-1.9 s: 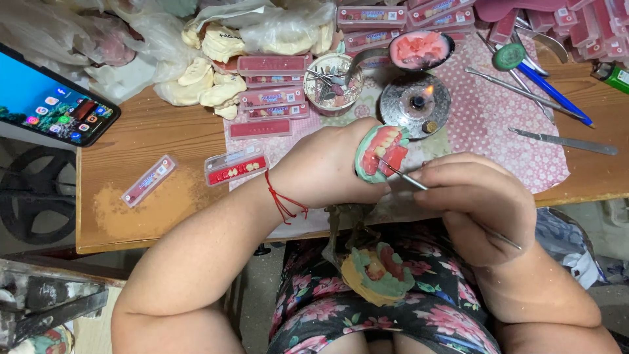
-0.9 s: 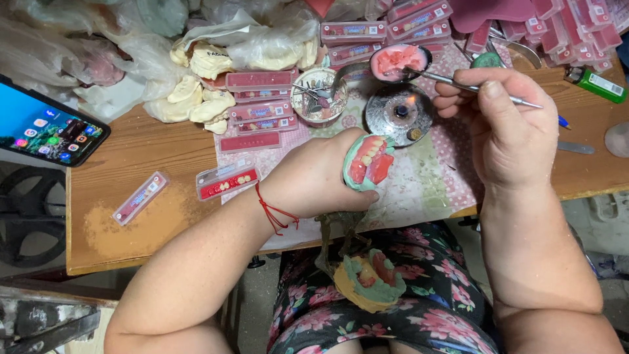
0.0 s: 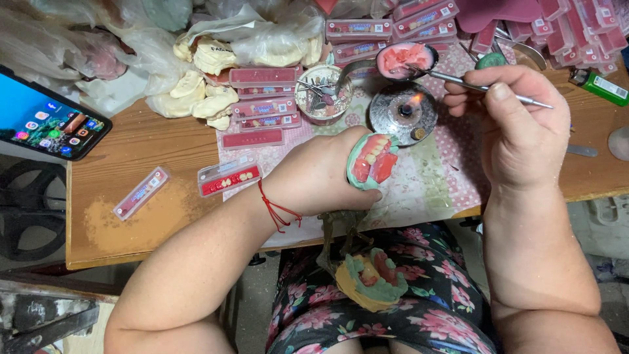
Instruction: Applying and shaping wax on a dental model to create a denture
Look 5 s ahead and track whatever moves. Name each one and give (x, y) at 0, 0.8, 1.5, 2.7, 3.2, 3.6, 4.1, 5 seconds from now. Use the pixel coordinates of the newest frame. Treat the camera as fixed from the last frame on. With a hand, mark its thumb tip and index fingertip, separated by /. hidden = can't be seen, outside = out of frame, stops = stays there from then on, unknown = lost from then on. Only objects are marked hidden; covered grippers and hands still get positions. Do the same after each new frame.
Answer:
metal wax spatula: (478, 88) (474, 90) (477, 89) (481, 89) (476, 89) (478, 103) (418, 187) (404, 198)
right hand: (490, 87)/(473, 78) (481, 93)/(468, 80) (489, 87)/(472, 79) (508, 82)/(475, 77) (500, 81)/(469, 78) (512, 97)/(475, 93) (456, 209)/(432, 199) (434, 240)/(408, 213)

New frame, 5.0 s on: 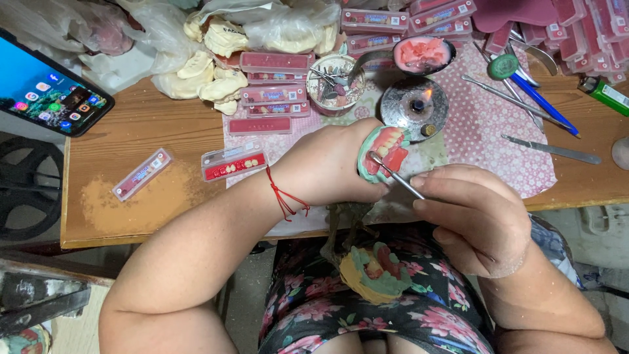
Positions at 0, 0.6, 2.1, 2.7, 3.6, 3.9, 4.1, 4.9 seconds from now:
hinged articulator with green dental casts: (381, 162) (380, 162) (176, 218) (261, 195) (395, 185) (385, 181) stops
metal wax spatula: (415, 192) (420, 201) (486, 140) stops
small artificial tooth: hidden hidden (279, 166) (321, 170) (409, 177) (392, 185) stops
left hand: (388, 192)/(384, 147) (396, 194)/(383, 147) (212, 240)/(183, 183) (279, 230)/(269, 161) (381, 210)/(400, 174) (387, 205)/(389, 181) (387, 200)/(405, 175) (386, 204)/(403, 175)
right hand: (443, 235)/(417, 207) (452, 241)/(421, 217) (290, 169)/(282, 156) (330, 172)/(336, 170) (424, 173)/(428, 164) (390, 180)/(396, 175) (393, 185)/(394, 173) (394, 189)/(397, 182)

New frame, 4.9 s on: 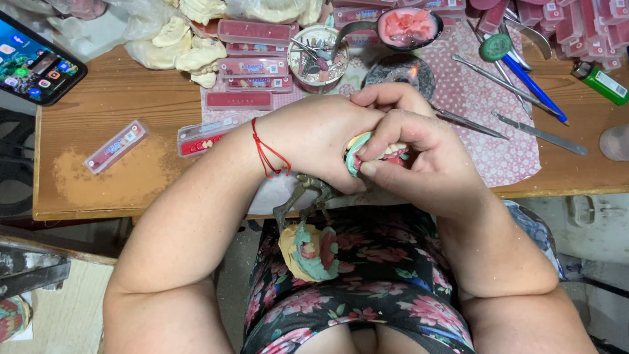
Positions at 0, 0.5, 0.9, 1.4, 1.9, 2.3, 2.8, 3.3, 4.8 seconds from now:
hinged articulator with green dental casts: (362, 159) (364, 158) (363, 158) (362, 158) (361, 158) (375, 157) (353, 96) (388, 180) (390, 182)
small artificial tooth: (366, 159) (365, 156) hidden hidden hidden (366, 152) (328, 82) hidden hidden
left hand: (362, 185)/(381, 156) (364, 184)/(391, 146) (365, 181)/(376, 151) (368, 180)/(377, 151) (369, 180)/(376, 150) (366, 183)/(380, 143) (374, 116)/(365, 32) (369, 128)/(443, 122) (339, 155)/(350, 142)
right hand: (365, 167)/(369, 161) (365, 165)/(365, 152) (368, 156)/(371, 153) (367, 155)/(369, 154) (365, 153)/(367, 152) (379, 174)/(382, 123) (384, 178)/(420, 100) (377, 233)/(419, 95) (384, 224)/(401, 120)

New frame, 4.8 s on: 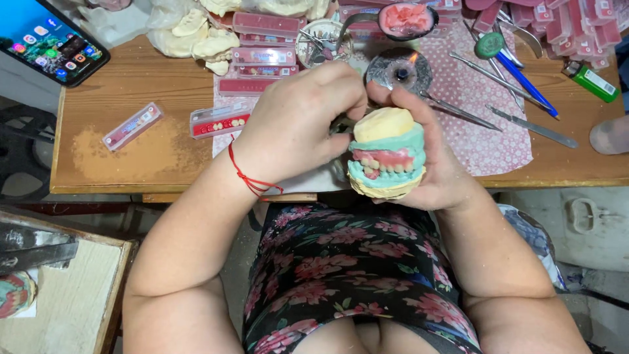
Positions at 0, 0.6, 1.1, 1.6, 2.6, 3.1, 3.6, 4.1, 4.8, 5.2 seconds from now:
hinged articulator with green dental casts: (386, 155) (331, 112) (323, 111) (324, 110) (322, 109) (323, 124) (370, 156) (378, 154) (382, 150) (382, 150)
left hand: (341, 131)/(351, 116) (326, 114)/(287, 116) (325, 116)/(286, 111) (315, 109)/(281, 115) (314, 109)/(280, 113) (324, 126)/(289, 100) (361, 124)/(363, 108) (338, 127)/(371, 107) (364, 149)/(375, 103) (366, 150)/(373, 106)
right hand: (380, 197)/(397, 97) (354, 173)/(354, 107) (345, 150)/(350, 144) (341, 144)/(351, 143) (340, 145)/(343, 139) (347, 195)/(379, 99) (367, 216)/(399, 82) (376, 216)/(386, 102) (375, 213)/(392, 100) (371, 215)/(393, 102)

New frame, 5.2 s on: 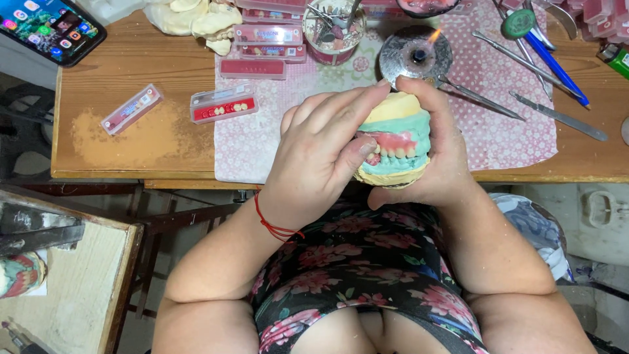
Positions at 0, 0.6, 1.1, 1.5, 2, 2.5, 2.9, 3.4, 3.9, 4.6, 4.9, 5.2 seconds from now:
left hand: (375, 140)/(384, 91) (368, 141)/(383, 92) (366, 143)/(384, 91) (365, 141)/(384, 91) (366, 135)/(386, 86) (361, 135)/(384, 87) (363, 134)/(385, 90) (364, 136)/(387, 93) (361, 133)/(388, 89) (343, 138)/(381, 96) (336, 138)/(382, 101) (332, 147)/(383, 98)
right hand: (378, 209)/(407, 85) (375, 208)/(404, 86) (372, 205)/(404, 85) (374, 203)/(403, 85) (373, 201)/(406, 83) (376, 203)/(407, 84) (374, 203)/(409, 84) (374, 204)/(413, 86) (378, 203)/(416, 86) (381, 192)/(401, 83) (393, 198)/(398, 82) (397, 197)/(400, 80)

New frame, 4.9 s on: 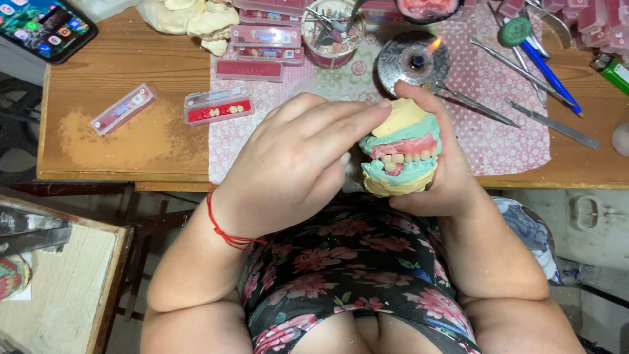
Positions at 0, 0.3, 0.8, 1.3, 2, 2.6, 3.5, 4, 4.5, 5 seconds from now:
hinged articulator with green dental casts: (400, 148) (402, 148) (399, 147) (389, 109) (366, 127) (365, 126) (360, 98) (376, 138) (387, 139) (391, 144)
left hand: (338, 145)/(386, 109) (334, 154)/(387, 106) (328, 152)/(389, 94) (365, 113)/(389, 47) (347, 145)/(349, 120) (346, 143)/(358, 116) (354, 113)/(378, 56) (340, 120)/(401, 38) (347, 115)/(382, 59) (366, 143)/(381, 96)
right hand: (394, 205)/(400, 89) (398, 204)/(401, 86) (391, 205)/(401, 85) (379, 192)/(437, 64) (355, 131)/(354, 111) (356, 124)/(353, 114) (357, 230)/(431, 90) (349, 189)/(418, 68) (372, 195)/(400, 85) (378, 201)/(409, 93)

